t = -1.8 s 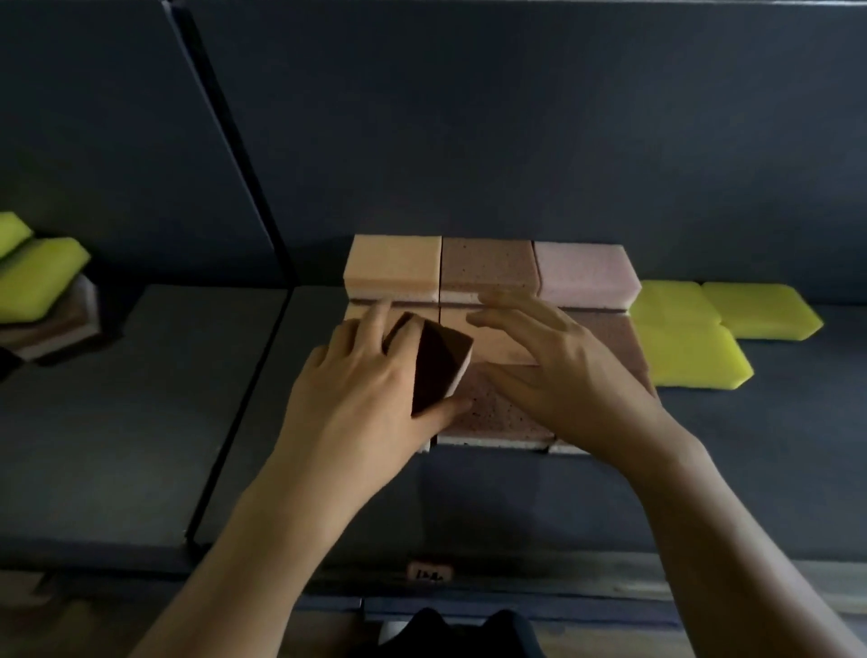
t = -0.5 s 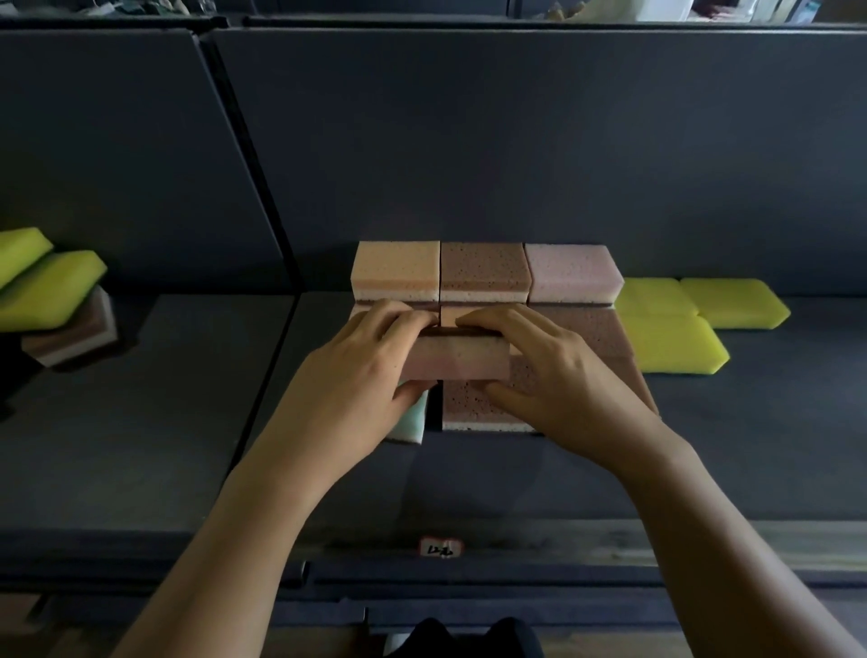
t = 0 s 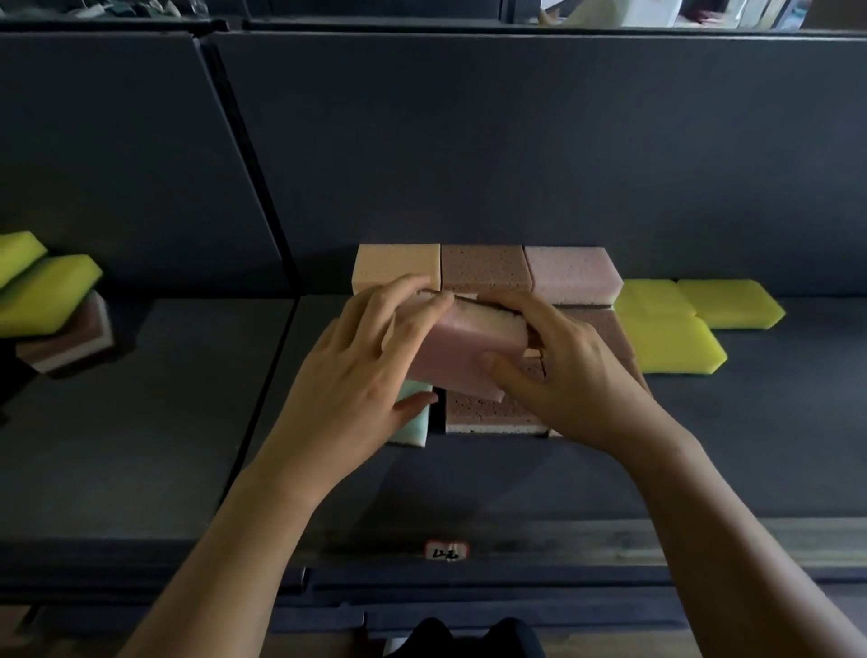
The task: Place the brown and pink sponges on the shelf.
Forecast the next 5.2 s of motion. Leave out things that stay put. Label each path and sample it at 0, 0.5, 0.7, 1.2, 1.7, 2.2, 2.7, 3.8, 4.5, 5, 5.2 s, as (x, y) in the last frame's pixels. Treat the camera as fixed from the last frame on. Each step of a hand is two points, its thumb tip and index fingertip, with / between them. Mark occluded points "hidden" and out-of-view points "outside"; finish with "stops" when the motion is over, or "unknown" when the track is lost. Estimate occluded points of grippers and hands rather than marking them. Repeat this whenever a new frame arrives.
pink sponge with brown backing: (461, 347) (430, 339) (420, 340) (391, 319) stops
mint green sponge: (412, 421) (412, 421) (412, 421) (412, 421) (412, 421) (412, 421) (412, 421) (396, 394) (400, 395) stops
left hand: (428, 393)/(436, 297) (424, 395)/(419, 285) (418, 379)/(421, 303) (391, 357)/(392, 291) (390, 358)/(401, 297) (394, 353)/(412, 299) (390, 384)/(399, 331) (414, 430)/(422, 389) (430, 429)/(430, 390) (374, 369)/(374, 314) (369, 360)/(375, 306)
right hand: (484, 357)/(478, 298) (446, 387)/(456, 290) (437, 386)/(449, 289) (467, 362)/(458, 310) (462, 362)/(456, 319) (463, 363)/(457, 320) (460, 379)/(452, 344) (459, 425)/(457, 357) (448, 422)/(452, 351) (434, 365)/(447, 311) (426, 357)/(439, 295)

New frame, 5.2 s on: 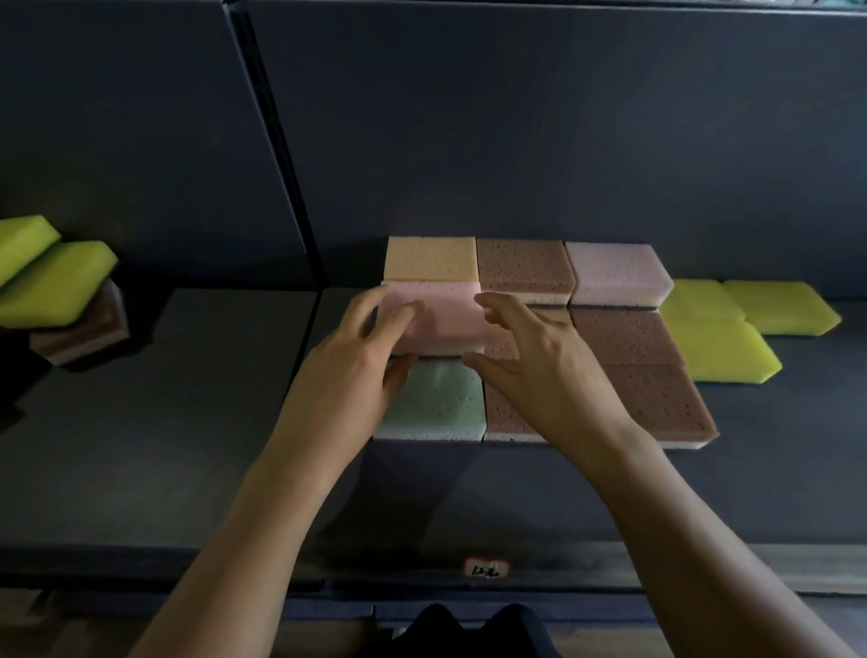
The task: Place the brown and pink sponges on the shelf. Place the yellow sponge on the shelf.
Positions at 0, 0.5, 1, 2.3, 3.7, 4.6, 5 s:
yellow sponge: hidden hidden hidden outside outside (235, 328) (494, 348)
yellow sponge: (56, 284) (56, 284) (56, 284) (56, 284) (64, 279) (372, 341) (604, 383)
left hand: (403, 363)/(411, 304) (391, 355)/(410, 307) (454, 431)/(450, 389) (6, 466)/outside outside (235, 381)/(203, 309) (514, 411)/(476, 325)
right hand: (465, 361)/(480, 295) (460, 356)/(473, 299) (510, 420)/(520, 378) (43, 444)/(42, 384) outside/(64, 265) (330, 400)/(370, 321) (568, 439)/(627, 366)

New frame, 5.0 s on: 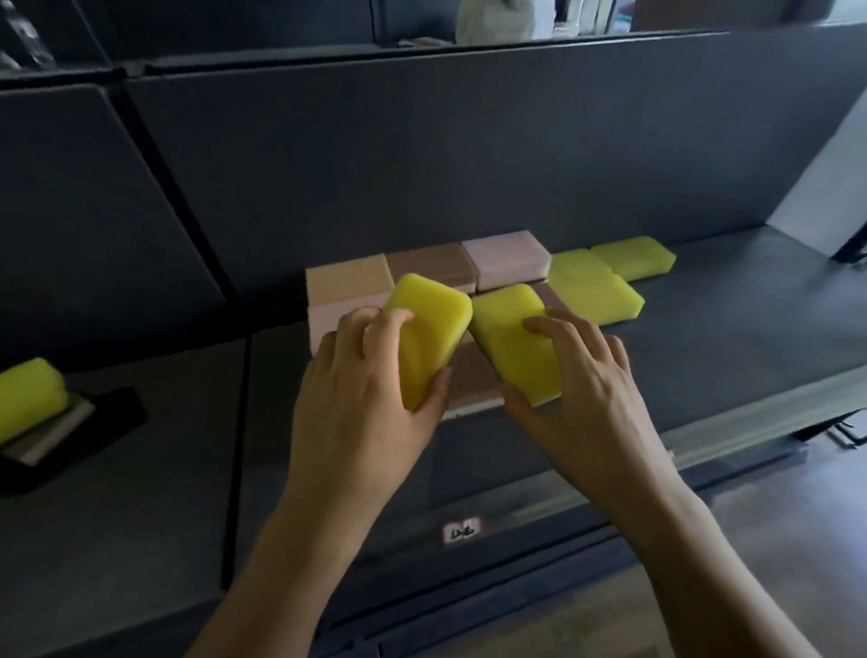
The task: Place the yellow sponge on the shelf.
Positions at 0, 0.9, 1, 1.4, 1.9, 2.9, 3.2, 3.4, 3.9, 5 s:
yellow sponge: (425, 334) (537, 313) (498, 337) stops
yellow sponge: (519, 341) (648, 319) (654, 318) (684, 332) (710, 294) (685, 287) (677, 289) (675, 285) (667, 281) (700, 263)
left hand: (453, 376)/(405, 316) (601, 343)/(567, 278) (624, 348)/(606, 273) (659, 356)/(672, 273) (700, 323)/(677, 269) (637, 326)/(622, 299) (638, 322)/(624, 294) (632, 324)/(621, 295) (630, 331)/(621, 301) (633, 317)/(611, 282)
right hand: (503, 391)/(530, 321) (641, 355)/(646, 306) (655, 355)/(651, 307) (698, 365)/(666, 309) (713, 319)/(686, 272) (683, 317)/(663, 280) (677, 316)/(658, 289) (671, 314)/(654, 287) (665, 308)/(648, 283) (642, 294)/(625, 274)

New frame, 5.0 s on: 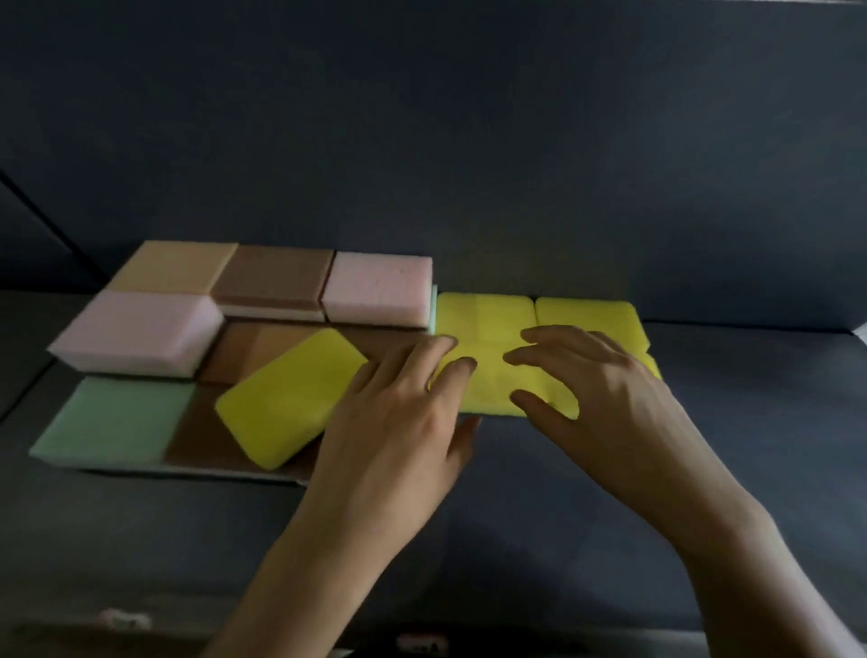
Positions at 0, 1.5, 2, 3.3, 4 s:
yellow sponge: (291, 396) (451, 410) (502, 387) (485, 313) (481, 306)
left hand: (470, 431)/(465, 369) (420, 472)/(421, 360) (476, 438)/(481, 343) (396, 346)/(410, 294) (390, 349)/(408, 303)
right hand: (518, 396)/(509, 359) (446, 458)/(443, 353) (495, 444)/(494, 335) (475, 337)/(469, 278) (474, 326)/(475, 280)

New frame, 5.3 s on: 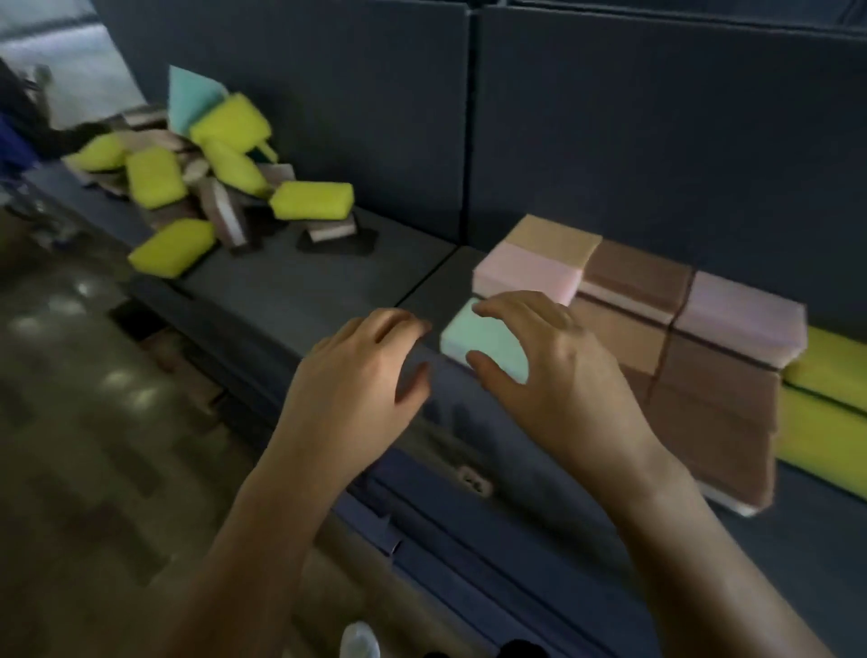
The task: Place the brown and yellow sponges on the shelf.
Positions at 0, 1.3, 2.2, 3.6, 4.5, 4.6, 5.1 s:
yellow sponge: (313, 201) (305, 191) (339, 242) (866, 533) outside outside outside
brown sponge with white layer: (332, 228) (332, 228) (332, 247) (689, 386) (663, 369) stops
left hand: (424, 367)/(421, 327) (268, 211)/(268, 194) (332, 267)/(338, 230) (726, 440)/(703, 350) (844, 540)/outside outside outside
right hand: (475, 355)/(480, 307) (301, 208)/(327, 179) (338, 268)/(381, 238) (794, 538)/outside (844, 557)/outside outside outside

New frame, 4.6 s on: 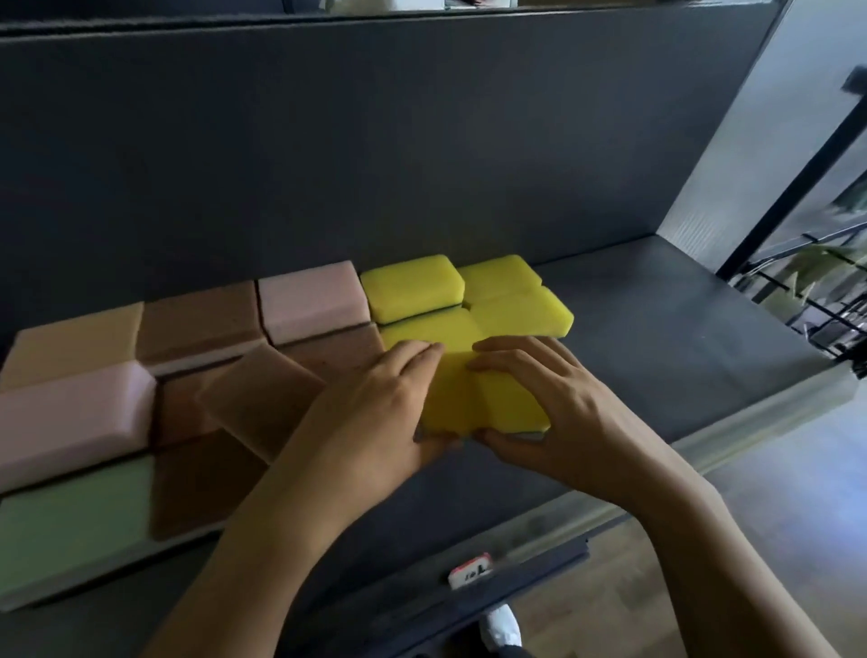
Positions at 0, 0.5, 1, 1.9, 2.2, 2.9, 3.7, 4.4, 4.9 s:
yellow sponge: (481, 395) (546, 326) (533, 283) (497, 263) stops
brown sponge with white layer: (263, 399) (263, 399) (263, 399) (263, 399) (263, 399) (263, 399) (290, 400) (286, 407) (276, 415)
left hand: (472, 423)/(457, 312) (549, 358)/(518, 280) (485, 335)/(466, 270) (446, 318)/(444, 287) (449, 315)/(445, 281) (463, 307)/(453, 261) (363, 384)/(327, 331) (239, 412)/(240, 376) (243, 480)/(227, 366)
right hand: (476, 437)/(472, 360) (551, 364)/(520, 307) (542, 309)/(516, 269) (500, 286)/(483, 254) (498, 287)/(477, 260) (495, 292)/(474, 262) (423, 366)/(399, 334) (259, 497)/(280, 391) (310, 467)/(284, 390)

